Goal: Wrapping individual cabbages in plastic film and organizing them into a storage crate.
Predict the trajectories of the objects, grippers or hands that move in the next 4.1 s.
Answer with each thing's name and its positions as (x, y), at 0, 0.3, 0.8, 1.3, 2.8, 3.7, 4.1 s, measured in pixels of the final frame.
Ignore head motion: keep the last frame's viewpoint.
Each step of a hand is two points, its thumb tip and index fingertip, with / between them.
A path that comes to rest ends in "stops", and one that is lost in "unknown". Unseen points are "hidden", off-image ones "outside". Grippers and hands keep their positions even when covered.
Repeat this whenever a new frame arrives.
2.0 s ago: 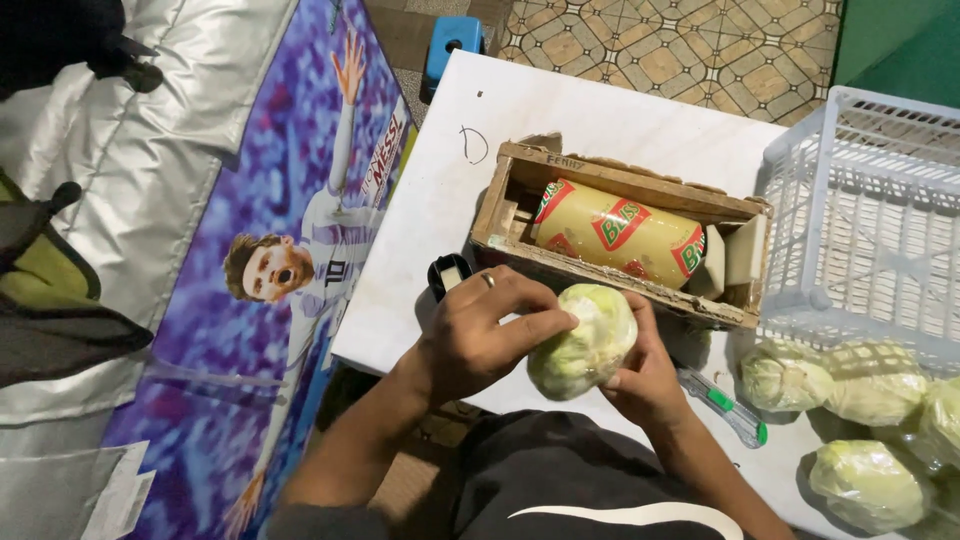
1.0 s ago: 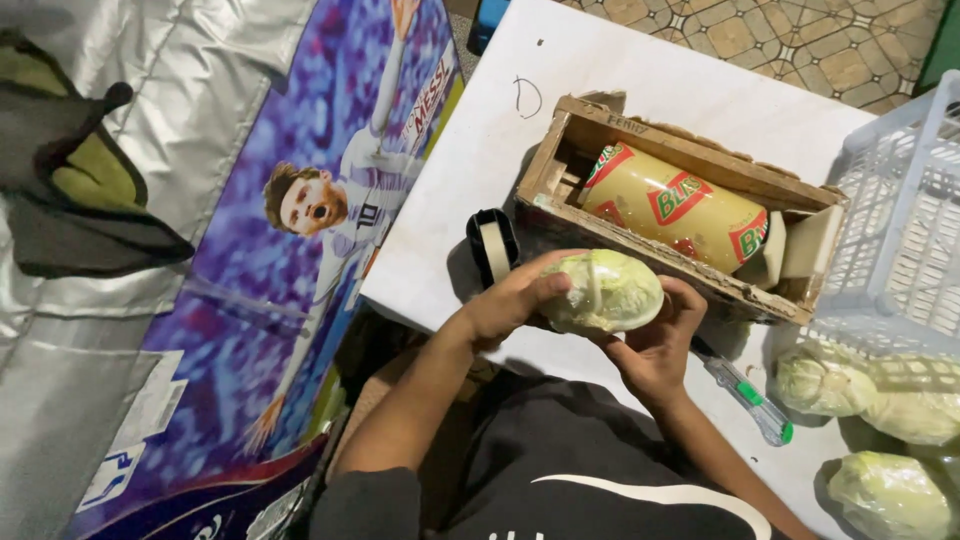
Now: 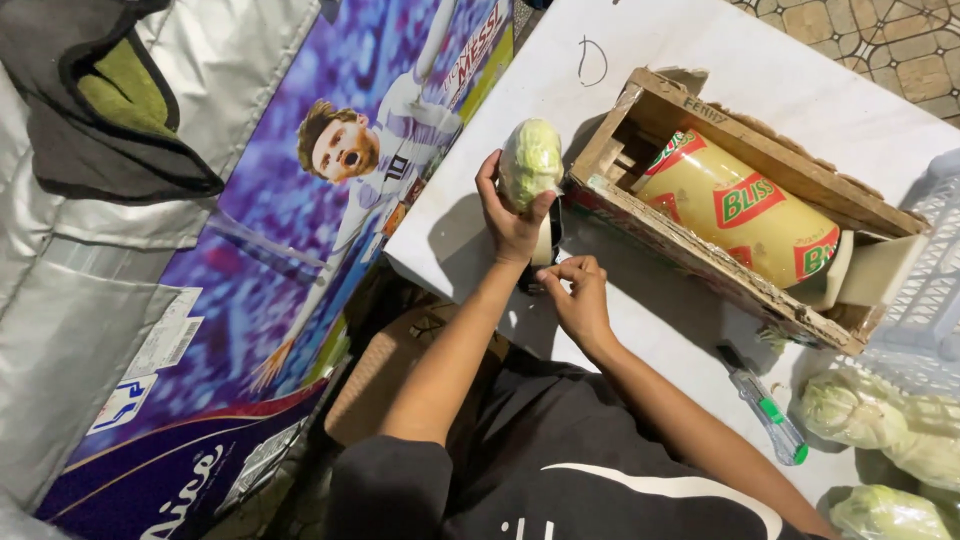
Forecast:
small wrapped cabbage: (531, 164) (534, 160) (534, 159) (554, 156) (644, 195) (694, 221) (691, 231)
left hand: (556, 193)/(498, 153) (562, 190)/(502, 149) (557, 189)/(501, 149) (564, 187)/(522, 140) (636, 222)/(623, 162) (665, 249)/(662, 180) (652, 229)/(657, 187)
right hand: (541, 274)/(542, 279) (536, 304)/(541, 312) (533, 302)/(534, 312) (565, 292)/(562, 297) (627, 239)/(635, 255) (663, 261)/(687, 275) (659, 273)/(689, 285)

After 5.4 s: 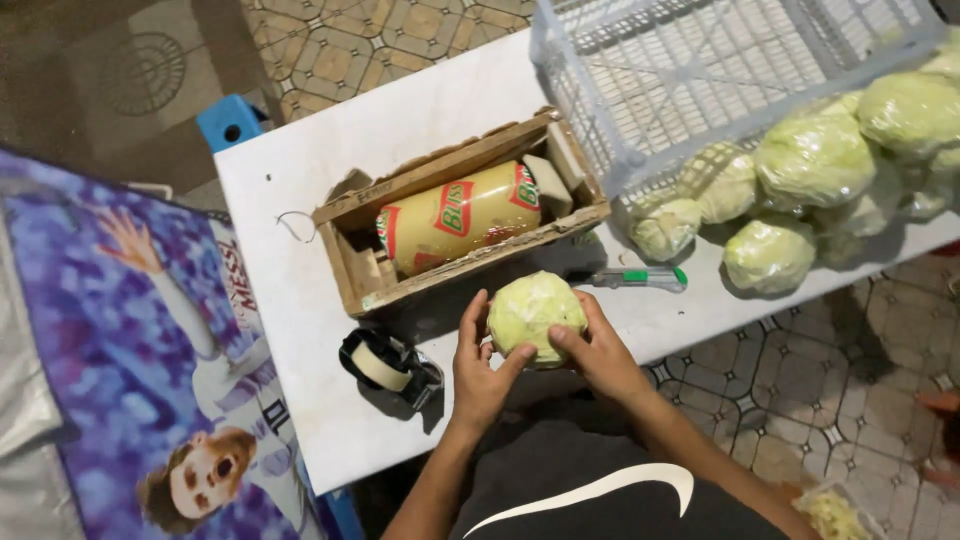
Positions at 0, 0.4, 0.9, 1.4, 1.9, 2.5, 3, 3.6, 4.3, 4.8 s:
small wrapped cabbage: (535, 318) (601, 310) (703, 198) (697, 181) (692, 171) stops
green utility knife: (630, 278) (630, 278) (630, 278) (630, 278) (630, 279) (497, 346) stops
round wrapped cabbage: (813, 159) (813, 159) (813, 159) (813, 159) (813, 159) (813, 159) (813, 159) (814, 160) (838, 162) (853, 147)
left hand: (533, 347)/(480, 291) (585, 327)/(551, 281) (697, 219)/(649, 192) (671, 214)/(640, 204) (622, 295)/(618, 277) (569, 288)/(546, 263) (805, 181)/(733, 191) (805, 159)/(751, 189) (815, 170)/(772, 177) (855, 168)/(781, 146)
right hand: (554, 326)/(559, 291) (619, 319)/(629, 303) (707, 204)/(727, 190) (717, 201)/(726, 179) (715, 204)/(739, 159) (754, 227)/(752, 211) (867, 171)/(864, 172) (850, 171)/(860, 174) (872, 168)/(850, 190) (913, 164)/(850, 147)

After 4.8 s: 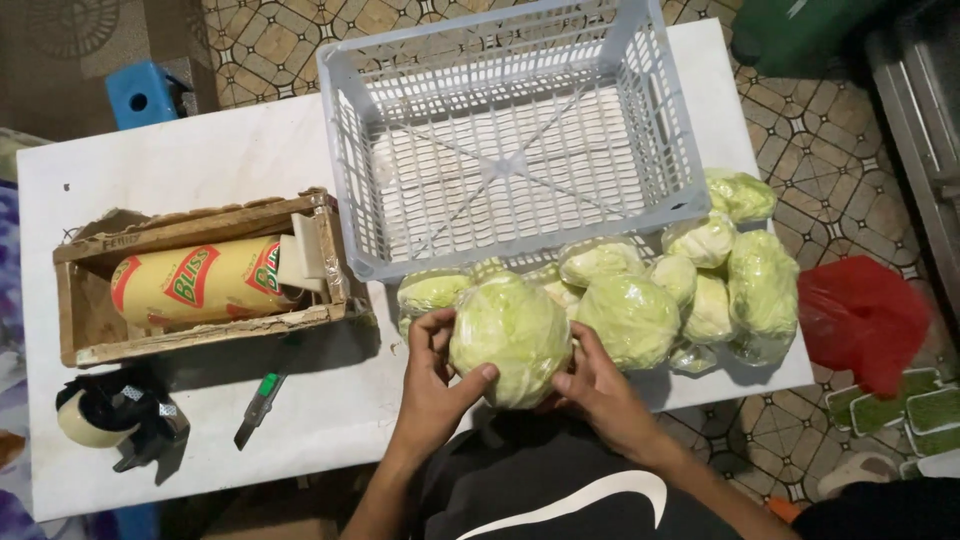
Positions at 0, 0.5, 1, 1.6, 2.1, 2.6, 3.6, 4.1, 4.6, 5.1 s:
round wrapped cabbage: (510, 339) (606, 87) (592, 82) (596, 91) (610, 103) stops
green wrapped cabbage: (629, 320) (629, 320) (629, 320) (629, 320) (629, 320) (632, 326) (606, 176) (603, 178) (623, 177) (604, 182)
left hand: (490, 367)/(455, 316) (596, 94)/(545, 61) (584, 80)/(553, 70) (591, 103)/(557, 84) (613, 264)/(595, 231) (622, 340)/(587, 298) (628, 172)/(588, 160) (623, 181)/(598, 158) (638, 186)/(619, 150) (803, 303)/(746, 256)
right hand: (556, 374)/(556, 320) (622, 108)/(662, 73) (599, 102)/(633, 78) (602, 118)/(625, 95) (751, 233)/(742, 209) (650, 356)/(681, 314) (599, 174)/(636, 161) (596, 180)/(623, 173) (696, 211)/(703, 189) (801, 282)/(782, 289)

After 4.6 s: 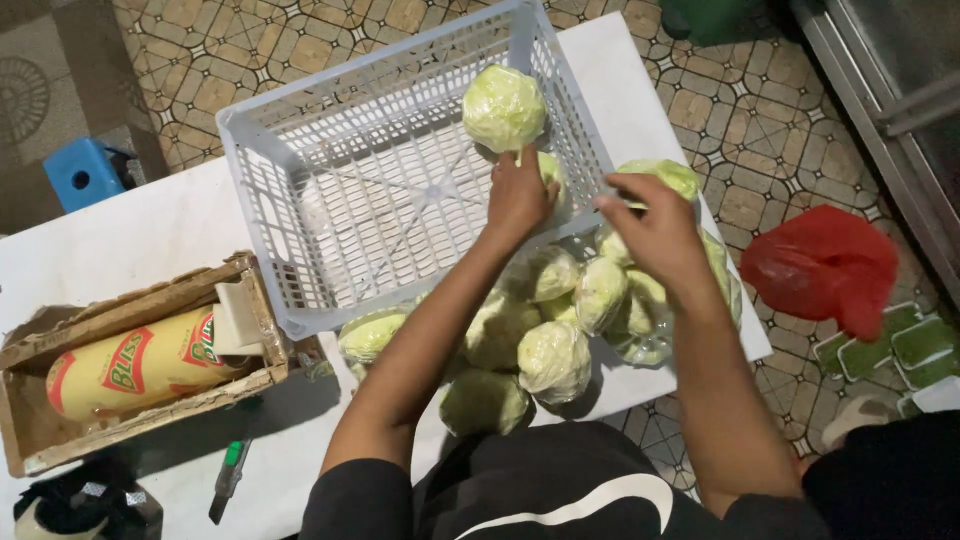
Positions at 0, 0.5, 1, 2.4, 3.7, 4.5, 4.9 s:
green wrapped cabbage: (543, 180) (523, 196) stops
large wrinkled wrapped cabbage: (718, 274) (705, 271) (683, 184) (503, 67) stops
small round wrapped cabbage: (600, 293) (600, 293) (600, 293) (600, 293) (576, 227) (539, 144) (541, 146)
left hand: (558, 186)/(534, 154) (723, 281)/(668, 240) (662, 214)/(624, 149) (517, 126)/(468, 97) (597, 276)/(546, 217) (537, 158)/(514, 149) (608, 212)/(599, 166)
right hand: (600, 209)/(606, 185) (728, 256)/(714, 264) (723, 213)/(738, 162) (600, 158)/(600, 126) (604, 257)/(615, 202) (546, 182)/(552, 157) (701, 229)/(709, 206)

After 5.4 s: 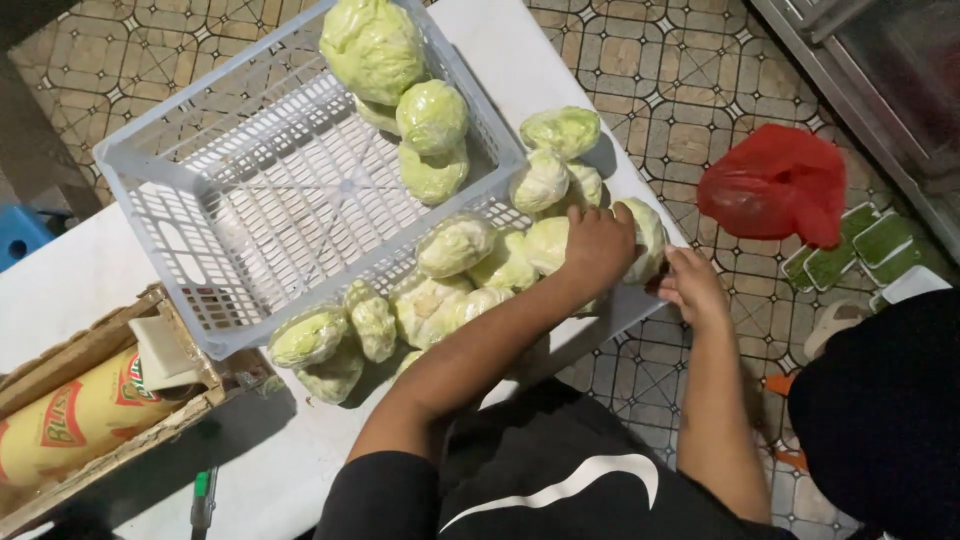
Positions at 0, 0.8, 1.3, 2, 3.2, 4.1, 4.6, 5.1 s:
pale wrapped cabbage with dark spot: (641, 240) (643, 209) (582, 176) (311, 125) (305, 147) stops
left hand: (637, 245)/(616, 210) (632, 230)/(610, 172) (577, 202)/(540, 141) (313, 121)/(301, 136) (384, 184)/(373, 168) (365, 377)/(343, 368) (431, 403)/(404, 364) (426, 402)/(401, 364)
right hand: (669, 244)/(670, 248) (684, 235)/(683, 209) (658, 195)/(648, 166) (347, 160)/(366, 110) (446, 157)/(433, 145) (770, 360)/(780, 371) unknown

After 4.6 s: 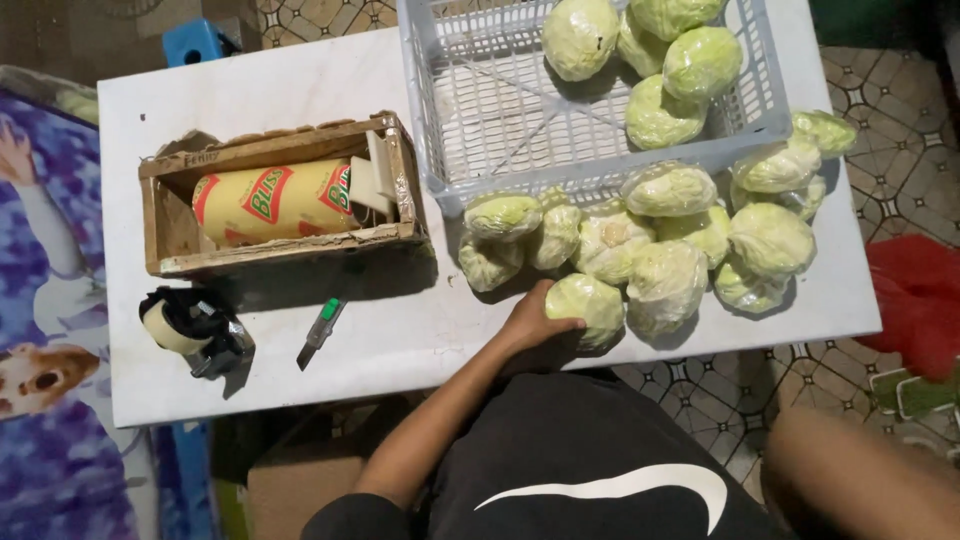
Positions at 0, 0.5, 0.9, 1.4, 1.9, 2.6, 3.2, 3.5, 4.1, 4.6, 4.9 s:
pale green wrapped cabbage: (585, 310) (580, 311) (584, 316) (594, 250) outside stops
wrapped cabbage with white stem: (612, 245) (612, 245) (612, 245) (612, 245) (612, 245) (612, 245) (612, 245) (610, 234) (614, 267) (622, 189) (604, 99)
whitish wrapped cabbage: (666, 287) (666, 287) (666, 287) (666, 287) (666, 287) (666, 287) (662, 272) (661, 274) (686, 277) (654, 258) (654, 258)
left hand: (585, 325)/(557, 284) (577, 323)/(552, 284) (580, 328)/(556, 290) (574, 284)/(551, 230) (577, 10)/(561, 18) (576, 21)/(534, 24) (621, 276)/(640, 241) (635, 246)/(649, 228) (616, 273)/(607, 232) (586, 155)/(615, 160) (604, 64)/(584, 89)

